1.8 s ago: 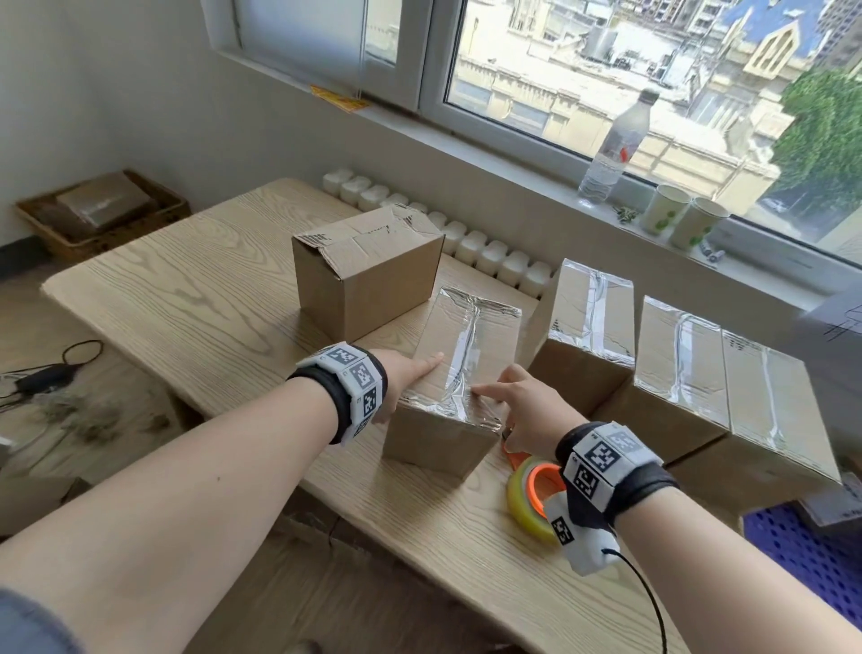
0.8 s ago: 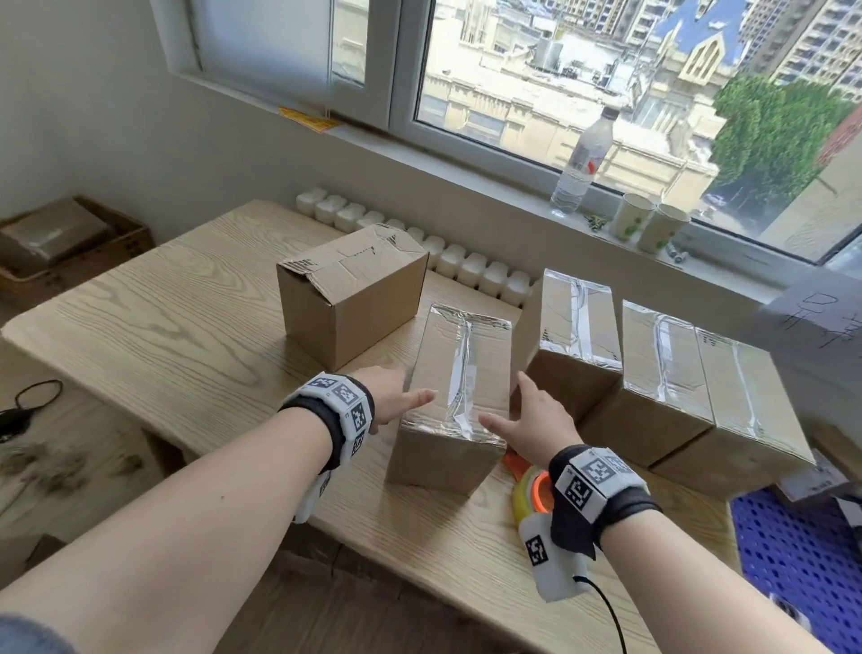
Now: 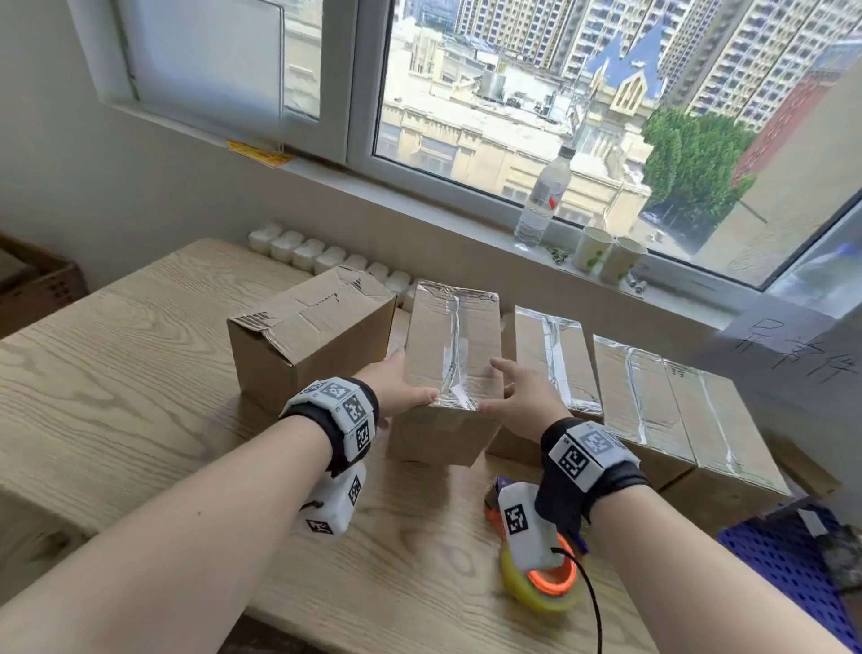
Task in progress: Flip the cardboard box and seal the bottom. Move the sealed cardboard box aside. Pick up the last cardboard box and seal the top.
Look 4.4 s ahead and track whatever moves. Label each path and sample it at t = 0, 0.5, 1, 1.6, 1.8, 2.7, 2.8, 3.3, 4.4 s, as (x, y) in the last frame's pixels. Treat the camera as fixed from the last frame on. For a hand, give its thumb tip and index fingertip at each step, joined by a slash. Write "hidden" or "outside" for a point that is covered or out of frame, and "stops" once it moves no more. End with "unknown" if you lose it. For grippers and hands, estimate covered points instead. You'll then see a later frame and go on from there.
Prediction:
taped cardboard box: (450, 371) (469, 357) (471, 340) stops
cardboard box with printed flap: (312, 340) (312, 340) (312, 340) (318, 341) (312, 344) (328, 413) (328, 414) (320, 414) (320, 414)
purple and orange tape dispenser: (535, 556) (535, 556) (535, 556) (535, 556) (535, 556) (535, 556) (535, 556) (535, 556) (557, 528)
left hand: (437, 395)/(413, 358) (461, 360)/(446, 342) (402, 307)/(393, 290) (264, 322)/(206, 309) (261, 325)/(234, 355) (300, 354)/(275, 348) (304, 352)/(271, 333) (513, 392)/(505, 384) (516, 432)/(514, 431)
right hand: (478, 405)/(492, 357) (492, 373)/(497, 340) (449, 324)/(444, 312) (355, 306)/(383, 279) (351, 304)/(385, 281) (393, 400)/(411, 394) (405, 403)/(428, 386) (549, 454)/(546, 450) (570, 516)/(569, 503)

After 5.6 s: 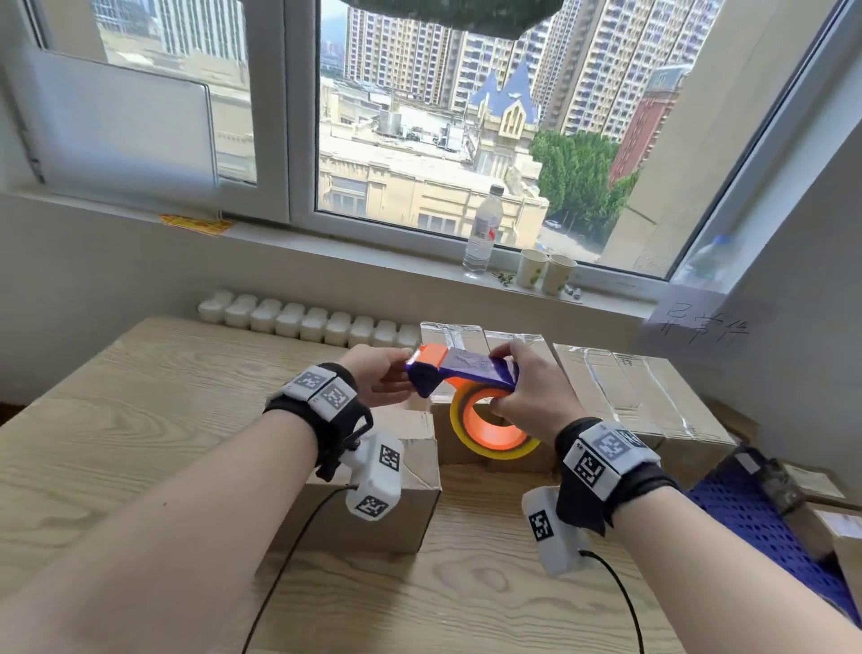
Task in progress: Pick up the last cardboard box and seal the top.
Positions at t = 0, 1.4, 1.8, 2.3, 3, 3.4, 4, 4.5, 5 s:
cardboard box with printed flap: (361, 479) (361, 479) (361, 479) (361, 479) (361, 479) (350, 476) (343, 474) (358, 473) (357, 472)
purple and orange tape dispenser: (482, 402) (347, 415) (345, 422) (341, 426) (349, 422) (367, 417) (419, 422) (421, 422) (430, 421)
left hand: (415, 357)/(417, 372) (248, 417)/(230, 418) (248, 430)/(228, 433) (263, 436)/(251, 452) (283, 410)/(272, 435) (282, 405)/(264, 448) (315, 424)/(270, 390) (360, 428)/(352, 390) (363, 427)/(352, 391)
right hand: (489, 404)/(488, 358) (359, 419)/(332, 375) (356, 425)/(326, 383) (342, 422)/(311, 387) (351, 421)/(323, 374) (376, 416)/(348, 378) (424, 422)/(390, 392) (423, 422)/(390, 390) (444, 421)/(405, 390)

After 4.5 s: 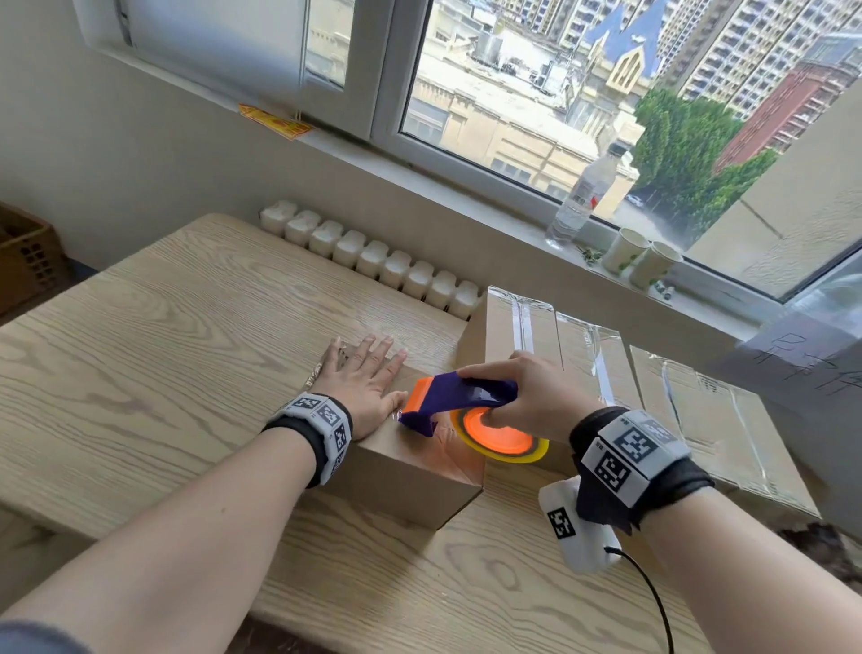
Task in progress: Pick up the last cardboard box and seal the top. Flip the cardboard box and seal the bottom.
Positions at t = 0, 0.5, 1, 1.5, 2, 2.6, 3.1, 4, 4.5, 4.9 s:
purple and orange tape dispenser: (482, 415) (492, 417) (559, 445) (555, 451) (562, 458) (607, 484) (557, 472) (560, 515) (575, 501) (536, 458)
left hand: (405, 390)/(403, 347) (408, 391)/(404, 347) (413, 400)/(405, 347) (472, 420)/(464, 370) (477, 420)/(475, 375) (482, 421)/(475, 377) (497, 435)/(487, 379) (488, 450)/(495, 380) (471, 391)/(452, 346) (380, 406)/(345, 341)
right hand: (480, 410)/(450, 364) (504, 416)/(467, 368) (573, 448)/(530, 398) (573, 457)/(533, 403) (579, 470)/(548, 411) (636, 493)/(587, 441) (570, 464)/(530, 429) (569, 507)/(542, 464) (582, 500)/(582, 468) (543, 461)/(551, 435)

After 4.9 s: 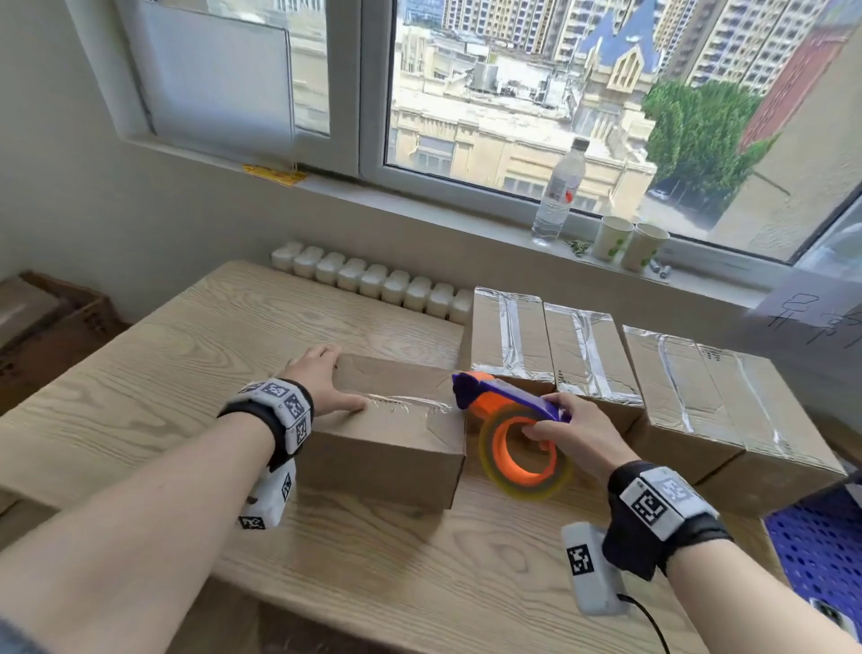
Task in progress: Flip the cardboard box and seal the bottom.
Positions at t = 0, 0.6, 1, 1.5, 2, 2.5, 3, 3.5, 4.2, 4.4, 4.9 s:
cardboard box with printed flap: (377, 427) (349, 426) (346, 419) (356, 419) (365, 414) (376, 416) (373, 429) (371, 431) (369, 448) stops
purple and orange tape dispenser: (516, 432) (477, 403) (477, 393) (487, 372) (477, 379) (483, 388) (475, 386) (473, 369) (455, 348) (448, 344) (426, 343)
left hand: (370, 401)/(339, 348) (321, 391)/(268, 366) (309, 387)/(258, 365) (344, 381)/(307, 370) (335, 360)/(301, 394) (389, 398)/(386, 358) (382, 430)/(374, 365) (375, 461)/(353, 360) (375, 323)/(384, 336) (375, 337)/(374, 336) (353, 336)/(353, 340)
right hand: (521, 433)/(529, 410) (484, 398)/(500, 370) (480, 382)/(500, 370) (486, 360)/(511, 347) (480, 371)/(497, 360) (484, 381)/(501, 360) (473, 380)/(493, 351) (477, 372)/(488, 331) (475, 364)/(465, 306) (467, 360)/(460, 301) (444, 360)/(439, 299)

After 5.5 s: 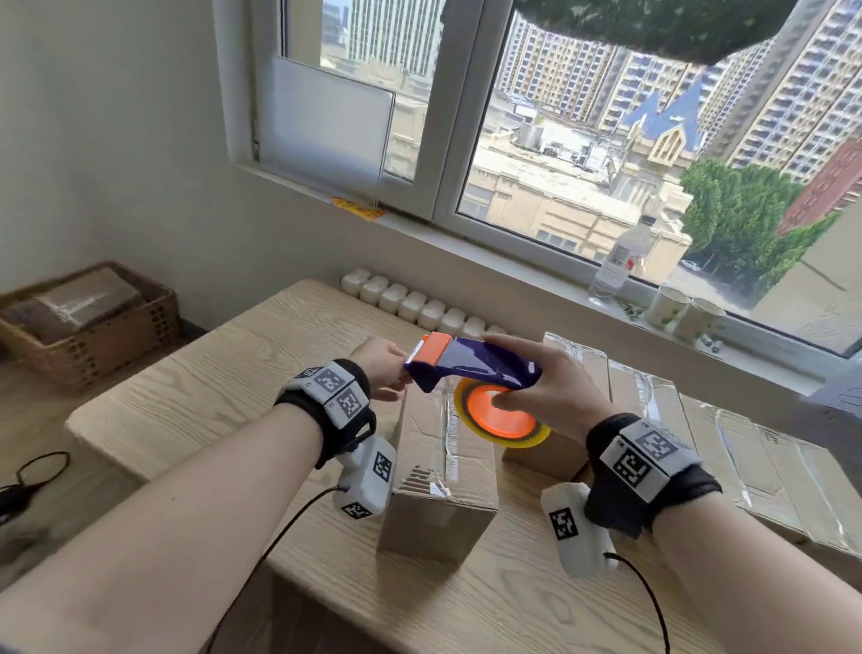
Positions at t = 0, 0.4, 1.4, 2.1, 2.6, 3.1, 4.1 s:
cardboard box with printed flap: (442, 472) (442, 472) (442, 472) (442, 472) (442, 472) (455, 470) (463, 469)
purple and orange tape dispenser: (486, 392) (480, 443) (536, 490) (539, 497) (542, 496) (544, 500) (616, 521)
left hand: (408, 371)/(415, 369) (378, 423)/(380, 431) (349, 460)/(327, 503) (375, 476)/(357, 506) (387, 478)/(372, 492) (438, 469)/(411, 428) (474, 490)/(424, 435)
right hand: (494, 405)/(480, 339) (489, 450)/(460, 390) (541, 499)/(500, 446) (544, 500)/(496, 452) (548, 498)/(497, 453) (547, 504)/(498, 453) (629, 531)/(575, 478)

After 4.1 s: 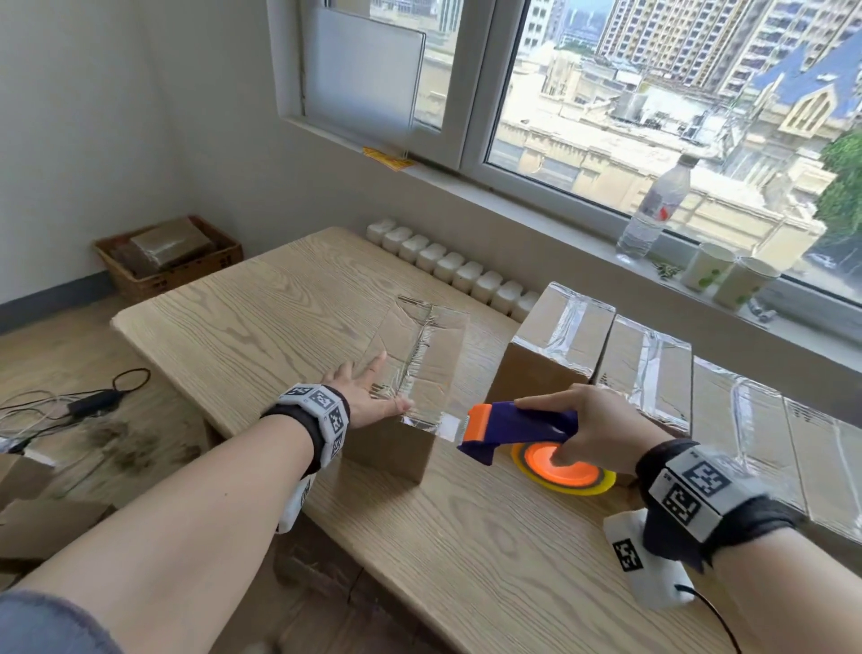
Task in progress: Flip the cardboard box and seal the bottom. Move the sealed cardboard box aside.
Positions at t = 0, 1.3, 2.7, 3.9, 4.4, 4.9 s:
purple and orange tape dispenser: (544, 446) (561, 471) (508, 488) (413, 445) stops
left hand: (412, 403)/(381, 353) (463, 425)/(441, 365) (411, 359)/(405, 337) (362, 411)/(377, 372) (338, 413)/(385, 359) (356, 414)/(392, 351)
right hand: (556, 457)/(509, 400) (561, 483)/(522, 425) (519, 490)/(529, 491) (420, 427)/(416, 380) (466, 445)/(416, 382) (442, 433)/(415, 381)

